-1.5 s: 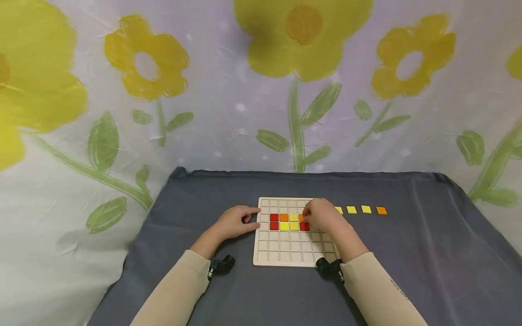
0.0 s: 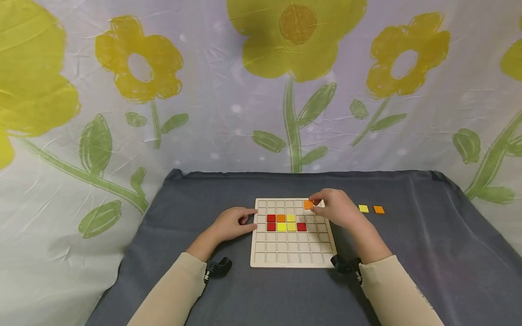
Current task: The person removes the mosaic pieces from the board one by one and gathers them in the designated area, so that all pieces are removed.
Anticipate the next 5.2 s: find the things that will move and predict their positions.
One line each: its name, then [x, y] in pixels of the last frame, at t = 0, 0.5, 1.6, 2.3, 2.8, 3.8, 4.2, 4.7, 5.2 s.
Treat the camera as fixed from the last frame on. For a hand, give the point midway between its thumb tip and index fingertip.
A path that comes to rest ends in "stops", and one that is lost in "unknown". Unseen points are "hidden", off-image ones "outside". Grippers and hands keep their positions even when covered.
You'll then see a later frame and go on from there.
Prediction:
orange square tile: [308, 205] [327, 197] [337, 221] stops
right hand: [303, 204] [321, 198] [332, 221] [331, 214] [326, 199] [293, 208] [287, 216] stops

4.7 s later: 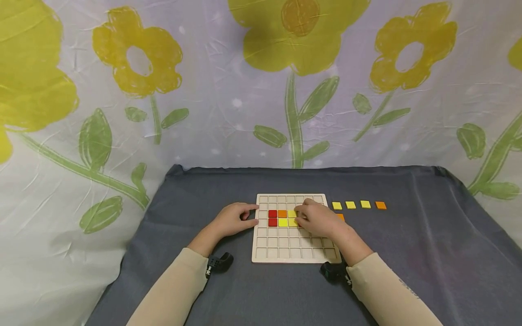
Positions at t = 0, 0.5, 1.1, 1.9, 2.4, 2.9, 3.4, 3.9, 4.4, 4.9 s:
yellow square tile: [292, 214] [292, 213] [299, 202] [333, 186] [348, 193] [356, 206] [354, 216] stops
right hand: [288, 216] [287, 212] [294, 203] [329, 186] [343, 193] [352, 206] [350, 215] [348, 208] [338, 189] [315, 183]

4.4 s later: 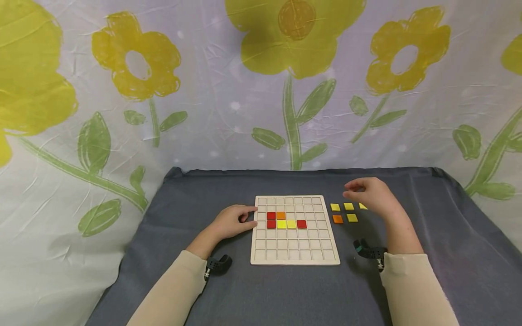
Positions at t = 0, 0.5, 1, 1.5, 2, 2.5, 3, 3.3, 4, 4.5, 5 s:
orange square tile: [281, 216] [281, 216] [281, 216] [281, 216] [281, 215] [280, 215] [283, 208] [293, 198] [333, 182] [354, 187] [365, 204]
right hand: [336, 190] [313, 185] [282, 199] [275, 216] [278, 215] [278, 214] [282, 208] [290, 200] [331, 184] [351, 189] [362, 203]

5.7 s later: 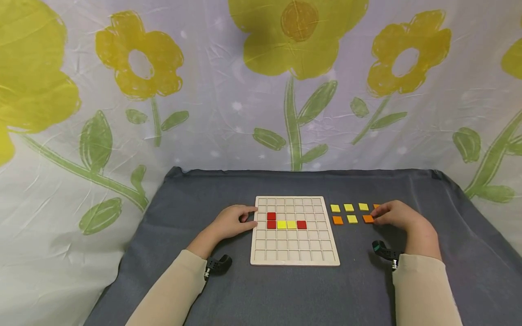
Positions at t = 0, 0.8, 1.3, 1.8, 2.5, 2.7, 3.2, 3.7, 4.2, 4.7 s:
right hand: [365, 219] [354, 191] [329, 184] [303, 186] [271, 208] [269, 214] stops

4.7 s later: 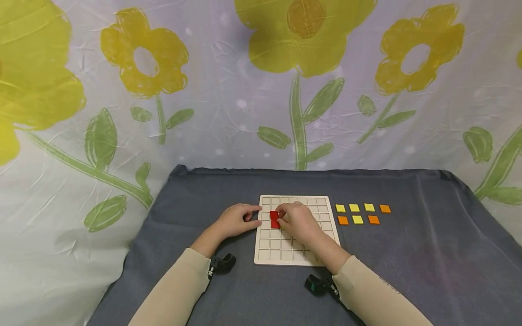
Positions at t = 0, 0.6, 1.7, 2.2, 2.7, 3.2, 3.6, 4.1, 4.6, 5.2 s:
red square tile: [274, 215] [282, 205] [342, 180] [362, 180] [380, 188] [387, 208] [389, 216] stops
right hand: [271, 215] [279, 207] [339, 181] [357, 182] [375, 188] [382, 205] [385, 215] [385, 218] [383, 206] [365, 195]

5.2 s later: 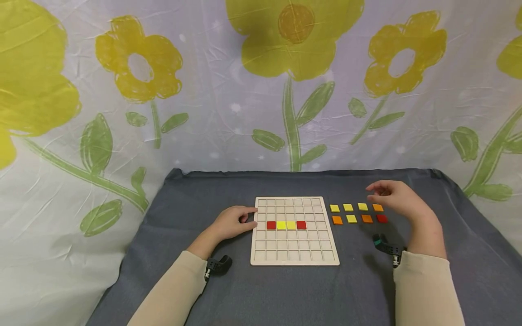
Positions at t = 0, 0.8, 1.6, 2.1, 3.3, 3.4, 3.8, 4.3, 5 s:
red square tile: [301, 225] [301, 225] [301, 225] [300, 225] [300, 224] [300, 223] [303, 220] [318, 208] [337, 207]
right hand: [358, 194] [327, 200] [297, 223] [297, 226] [295, 225] [295, 225] [296, 223] [311, 209] [330, 209]

